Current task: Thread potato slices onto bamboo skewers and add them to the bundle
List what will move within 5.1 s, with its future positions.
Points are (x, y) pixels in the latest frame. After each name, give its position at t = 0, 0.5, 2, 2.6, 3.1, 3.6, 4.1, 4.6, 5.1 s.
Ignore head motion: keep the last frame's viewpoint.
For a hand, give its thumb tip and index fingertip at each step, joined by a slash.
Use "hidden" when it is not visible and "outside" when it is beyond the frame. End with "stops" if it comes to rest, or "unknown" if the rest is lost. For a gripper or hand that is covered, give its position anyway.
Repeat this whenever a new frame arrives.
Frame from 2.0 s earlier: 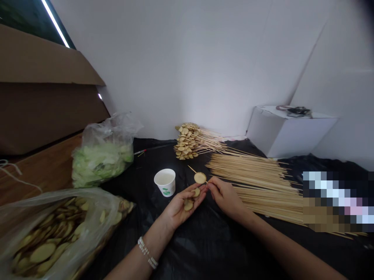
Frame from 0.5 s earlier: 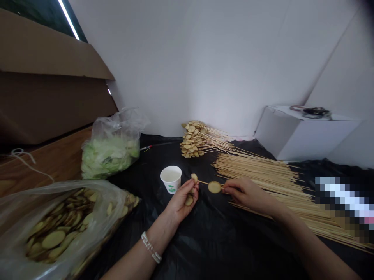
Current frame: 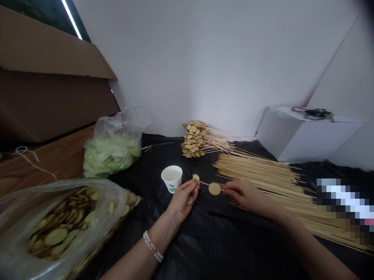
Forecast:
bamboo skewer with round potato slice: (215, 188) (213, 185) (210, 189) (208, 188) (207, 188) (204, 186) (200, 183) (201, 184) (204, 182)
potato slice scraps: (190, 200) hidden hidden hidden hidden (194, 208) stops
left hand: (196, 183)/(196, 180) (198, 183)/(197, 181) (199, 181)/(198, 181) (199, 180)/(198, 182) (200, 182)/(199, 183) (200, 180)/(201, 186) (200, 180)/(199, 183) (202, 183)/(200, 185) (198, 179)/(198, 181)
right hand: (226, 191)/(228, 201) (224, 190)/(225, 198) (219, 194)/(220, 201) (222, 192)/(222, 200) (220, 192)/(221, 199) (216, 191)/(216, 198) (215, 191)/(214, 197) (214, 192)/(214, 200) (216, 190)/(215, 196)

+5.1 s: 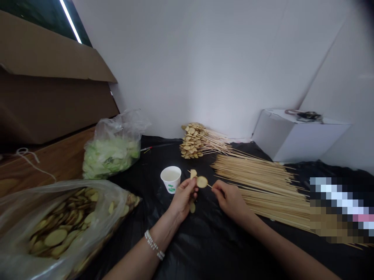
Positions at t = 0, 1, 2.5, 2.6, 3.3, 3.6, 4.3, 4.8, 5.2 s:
bamboo skewer with round potato slice: (202, 182) (207, 175) (211, 183) (212, 185) (213, 188) (213, 188) (211, 190) (209, 188) (207, 188)
small potato slice: (193, 173) (200, 168) (203, 178) (203, 180) (204, 185) (204, 184) (202, 186) (200, 185) (199, 184)
small potato slice: hidden (191, 189) (195, 182) stops
right hand: (214, 189)/(213, 195) (218, 184)/(218, 189) (221, 188)/(222, 193) (222, 189)/(223, 195) (224, 191)/(224, 198) (224, 191)/(225, 198) (223, 193)/(224, 200) (221, 192)/(219, 197) (218, 193)/(218, 200)

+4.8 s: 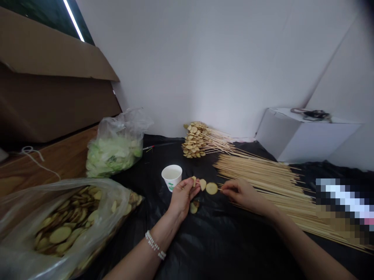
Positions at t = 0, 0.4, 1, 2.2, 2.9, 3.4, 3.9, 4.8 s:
bamboo skewer with round potato slice: (212, 188) (210, 188) (208, 187) (207, 184) (212, 131) (199, 125) hidden hidden
small potato slice: (203, 184) (201, 184) (200, 182) (199, 178) (206, 126) hidden hidden hidden
small potato slice: (194, 181) (195, 181) (194, 180) (193, 177) (203, 124) hidden hidden hidden
potato slice scraps: (194, 208) (194, 208) (194, 208) (194, 208) (194, 208) (194, 208) (194, 208) (192, 192)
right hand: (223, 192)/(222, 197) (221, 193)/(221, 200) (220, 190)/(218, 196) (220, 190)/(218, 192) (221, 137)/(221, 139) (208, 126)/(207, 127) (213, 152)/(211, 154) (201, 215)/(195, 207)

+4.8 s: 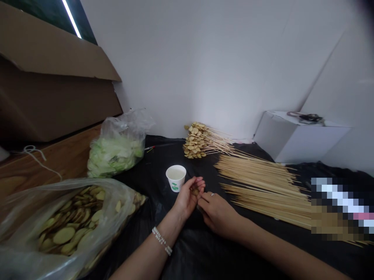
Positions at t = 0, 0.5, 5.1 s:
left hand: (196, 177)/(200, 178) (193, 176)/(200, 177) (92, 195)/(90, 193)
right hand: (204, 213)/(199, 206) (206, 206)/(198, 203) (209, 202)/(206, 205)

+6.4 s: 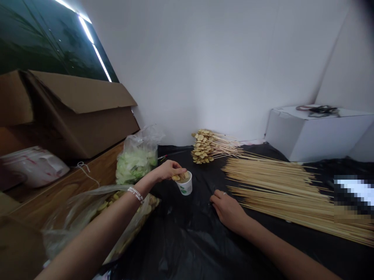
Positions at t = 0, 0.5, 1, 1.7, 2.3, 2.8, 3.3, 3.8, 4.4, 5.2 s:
handful of potato slices: (179, 176) (176, 166) (207, 189) (201, 188) (206, 194) (207, 200) (207, 197) (209, 195) (206, 197) (206, 190)
bare bamboo skewer: hidden hidden hidden hidden (220, 186) (217, 193) (217, 194) (226, 203) (216, 197) (217, 186)
left hand: (188, 170)/(183, 173) (184, 160)/(184, 162) (213, 184)/(215, 183) (204, 181)/(209, 182) (203, 181)/(211, 184) (207, 180)/(214, 191) (203, 180)/(213, 186) (201, 178)/(214, 181) (211, 184)/(213, 185) (208, 182)/(210, 180)
right hand: (216, 204)/(213, 206) (216, 203)/(213, 205) (239, 178)/(237, 181) (250, 183)/(247, 186) (223, 191)/(216, 185) (216, 195)/(211, 189) (219, 194)/(213, 189) (214, 203)/(208, 200) (217, 194)/(213, 185) (225, 191)/(218, 184)

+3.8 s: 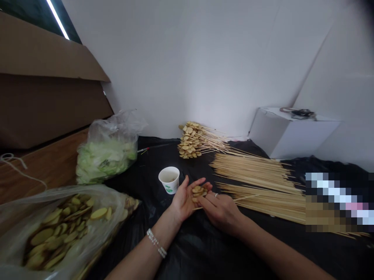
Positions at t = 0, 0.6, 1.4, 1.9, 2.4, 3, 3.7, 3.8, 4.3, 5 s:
handful of potato slices: (198, 194) (195, 198) (195, 189) (196, 189) (198, 187) stops
bare bamboo skewer: (217, 203) (208, 198) (208, 185) (207, 186) (207, 186) (209, 188) stops
left hand: (190, 176)/(204, 179) (202, 183)/(203, 183) (198, 180)/(199, 178) (200, 181)/(201, 179) (202, 181)/(201, 181) stops
right hand: (205, 204)/(198, 201) (209, 194)/(204, 184) (216, 190)/(208, 183) (216, 192)/(209, 185) (212, 190)/(208, 189) (214, 190)/(212, 196) stops

